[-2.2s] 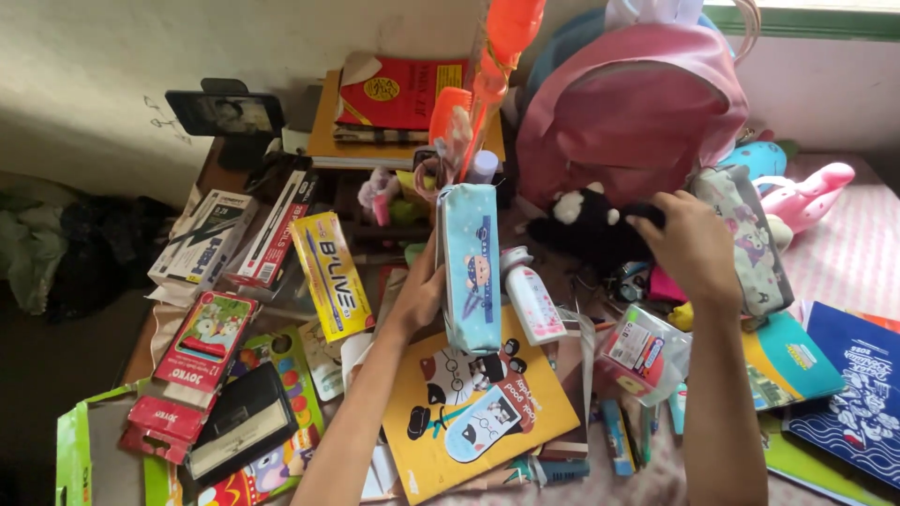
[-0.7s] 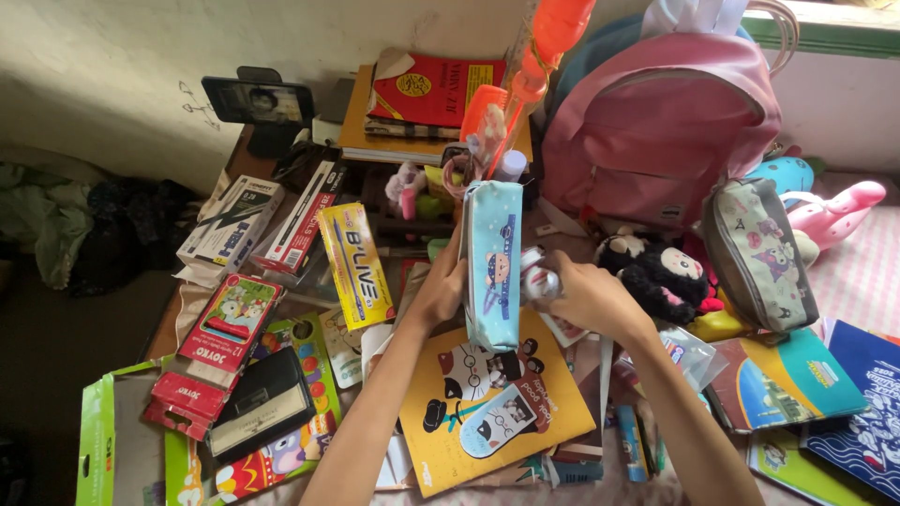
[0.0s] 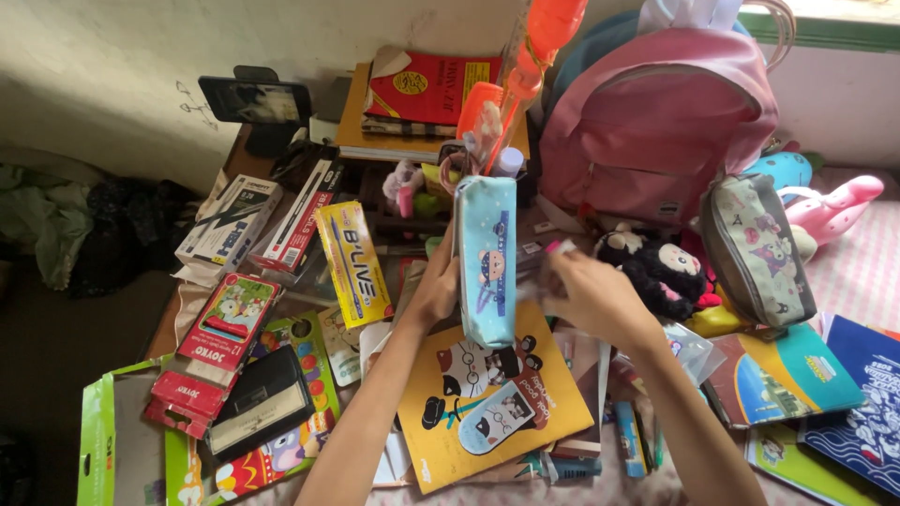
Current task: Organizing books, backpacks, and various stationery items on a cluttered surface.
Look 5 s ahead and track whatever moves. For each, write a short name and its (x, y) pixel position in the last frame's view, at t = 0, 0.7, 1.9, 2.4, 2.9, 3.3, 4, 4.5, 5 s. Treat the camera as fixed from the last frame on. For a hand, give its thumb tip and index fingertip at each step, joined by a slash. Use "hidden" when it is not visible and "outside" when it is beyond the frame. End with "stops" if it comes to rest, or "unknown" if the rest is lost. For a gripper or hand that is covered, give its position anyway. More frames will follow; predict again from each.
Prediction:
light blue pencil case: (488, 261) (430, 226) (478, 283) (472, 291) (454, 277) (457, 270) (454, 275) (491, 275) (519, 270)
white bottle with pink cap: (560, 267) (594, 287) stops
stack of books with yellow cat cover: (491, 398) (486, 389) hidden (745, 214) (742, 247) (743, 262) (749, 293) stops
small black sharpener: hidden hidden (531, 311) (531, 311) (531, 311) (531, 311) (531, 311) (532, 276) (533, 243)
left hand: (467, 252)/(461, 207) (402, 219)/(395, 177) (469, 268)/(478, 235) (458, 277)/(478, 248) (435, 252)/(458, 234) (437, 249)/(456, 225) (438, 259)/(455, 230) (472, 259)/(478, 231) (485, 257)/(487, 229)
right hand: (548, 307)/(555, 277) (528, 347)/(518, 285) unknown

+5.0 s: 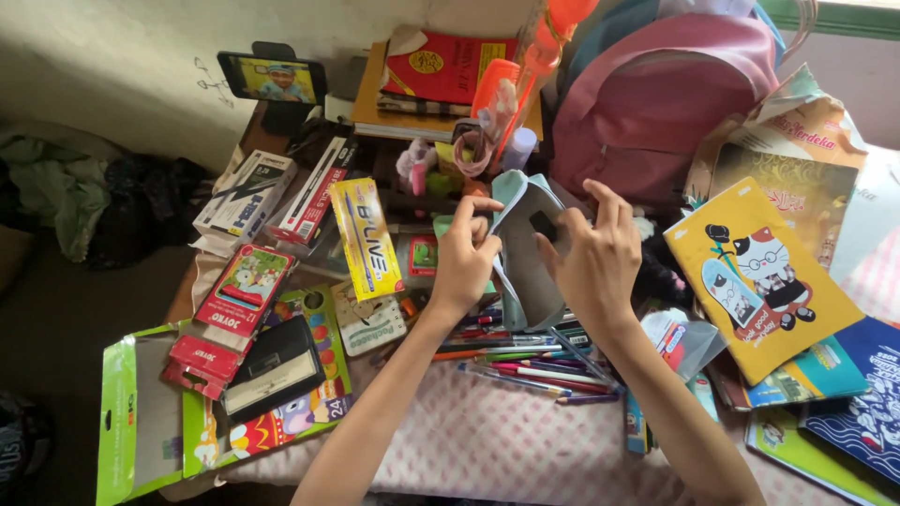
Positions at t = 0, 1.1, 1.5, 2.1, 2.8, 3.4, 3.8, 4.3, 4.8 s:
light blue pencil case: (529, 253) (489, 234) (457, 245) (446, 247) (486, 263) (432, 246) (443, 245) (448, 235) (495, 261)
small black sharpener: (543, 226) hidden hidden (439, 250) (432, 251) (426, 252) (436, 249) (439, 239) (492, 262)
left hand: (495, 239)/(498, 212) (496, 227)/(456, 177) (448, 220)/(442, 190) (431, 206)/(440, 229) (490, 229)/(480, 205) (431, 199)/(438, 206) (439, 202)/(449, 201) (445, 198)/(438, 174) (493, 216)/(490, 187)
right hand: (540, 239)/(563, 223) (508, 241)/(508, 183) (521, 285)/(517, 284) (476, 312)/(474, 302) (537, 228)/(550, 224) (486, 249)/(493, 249) (437, 317)/(429, 301) (465, 288)/(458, 245) (516, 228)/(537, 212)

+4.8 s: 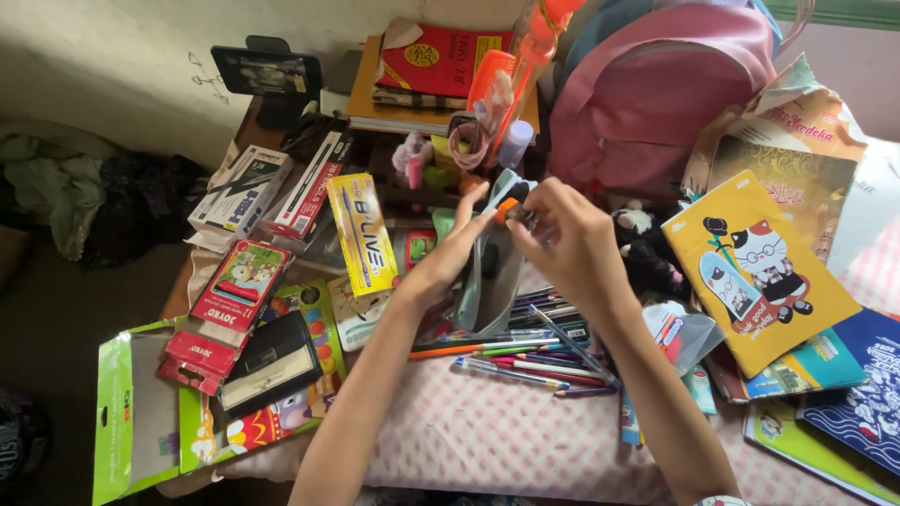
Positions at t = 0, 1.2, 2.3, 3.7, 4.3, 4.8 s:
light blue pencil case: (492, 257) (465, 257) (465, 268) (468, 268) (468, 267) (530, 280)
small black sharpener: (489, 259) (464, 265) (466, 274) (467, 272) (466, 270) (524, 285)
black and gray pen: hidden hidden hidden (504, 309) (504, 308) (591, 224)
left hand: (490, 211)/(488, 182) (465, 219)/(485, 207) (468, 235)/(485, 221) (468, 234)/(481, 220) (467, 234)/(480, 219) (528, 246)/(511, 218)
right hand: (514, 224)/(534, 208) (511, 328)/(499, 322) (611, 169)/(614, 156) (543, 329)/(529, 305) (535, 321)/(531, 309) (617, 199)/(601, 215)

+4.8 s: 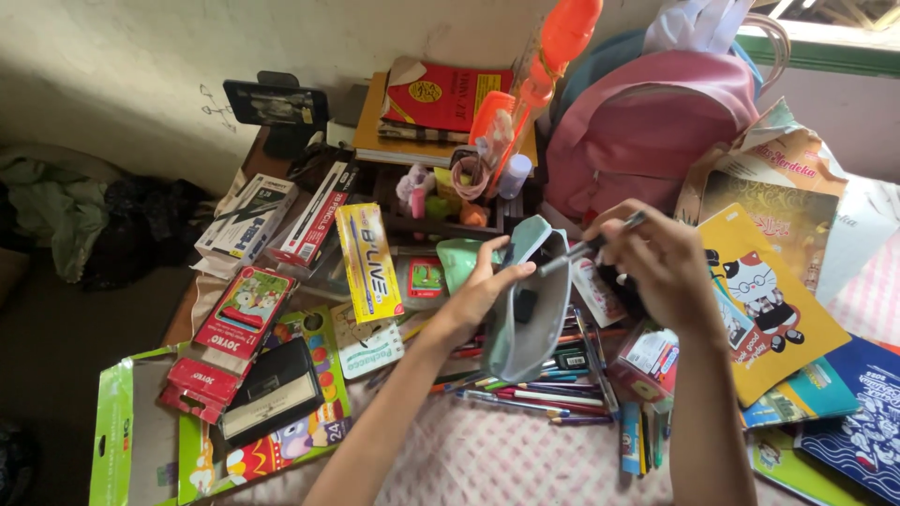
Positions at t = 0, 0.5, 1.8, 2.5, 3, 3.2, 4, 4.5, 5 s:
light blue pencil case: (529, 299) (512, 291) (519, 294) (541, 278) (559, 275) (559, 273) (564, 271) (572, 281) (573, 283)
black and gray pen: (588, 246) (524, 268) hidden hidden hidden hidden hidden hidden hidden
left hand: (527, 266)/(509, 238) (506, 249)/(481, 225) (494, 238)/(509, 235) (485, 241)/(491, 222) (482, 262)/(481, 244) (477, 263)/(478, 247) (477, 254)/(476, 249) (488, 264)/(485, 252) (496, 266)/(489, 258)
right hand: (613, 222)/(598, 237) (550, 280)/(536, 257) (540, 275)/(538, 256) (565, 263)/(551, 248) (516, 259)/(507, 239) (493, 273)/(484, 239) (490, 264)/(490, 251) (500, 254)/(505, 254) (497, 264)/(512, 262)

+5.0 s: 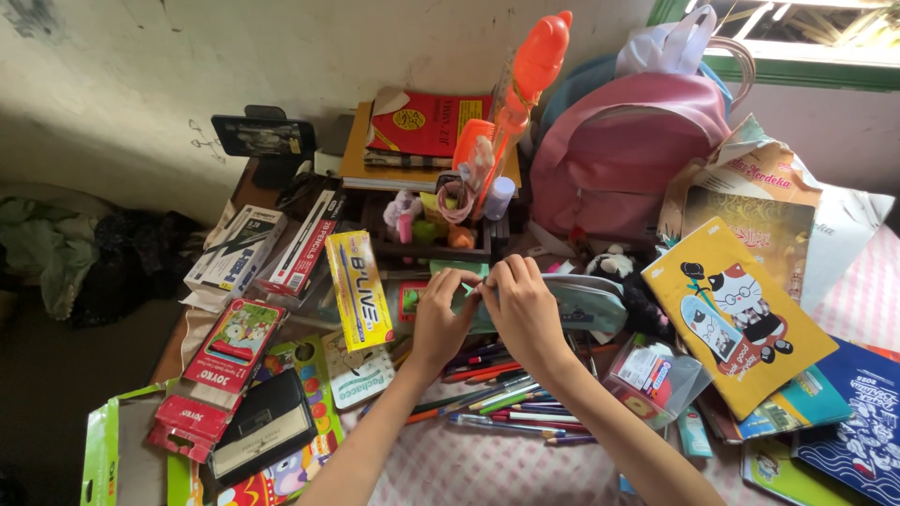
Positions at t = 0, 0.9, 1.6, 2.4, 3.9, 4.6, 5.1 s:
light blue pencil case: (557, 302) (566, 300) (561, 306) (547, 293) (488, 254) (492, 354) (469, 336)
left hand: (481, 288)/(474, 281) (501, 308)/(489, 277) (491, 301)/(482, 286) (487, 292)/(483, 283) (418, 269)/(413, 242) (517, 345)/(516, 286) (484, 319)/(485, 272)
right hand: (482, 286)/(496, 284) (499, 279)/(508, 281) (480, 289)/(494, 288) (509, 274)/(529, 274) (558, 230)/(576, 240) (512, 262)/(524, 259) (548, 249)/(563, 251)

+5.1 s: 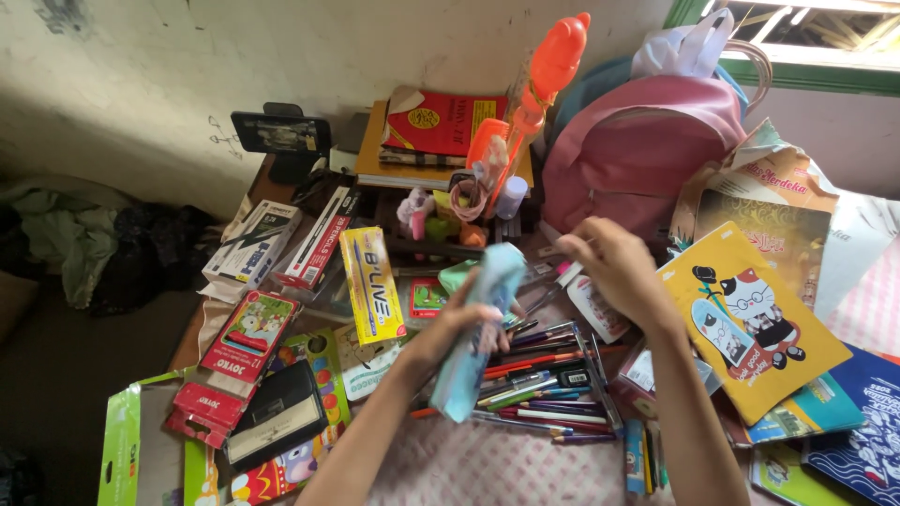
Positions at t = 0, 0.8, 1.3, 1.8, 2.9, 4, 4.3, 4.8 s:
light blue pencil case: (478, 332) (457, 337) (461, 334) (458, 331) stops
clear plastic stationery case: (539, 273) hidden hidden (529, 305) (520, 344) (531, 348) stops
left hand: (494, 315)/(495, 269) (473, 290)/(504, 328) (475, 285)/(506, 318) (470, 284)/(503, 301) (465, 273)/(497, 294) stops
right hand: (558, 247)/(573, 249) (552, 258)/(547, 249) (531, 270)/(546, 241) (546, 310)/(537, 272) (550, 354)/(544, 321) (559, 223)/(551, 201) (542, 227)/(553, 221) (553, 207)/(556, 222)

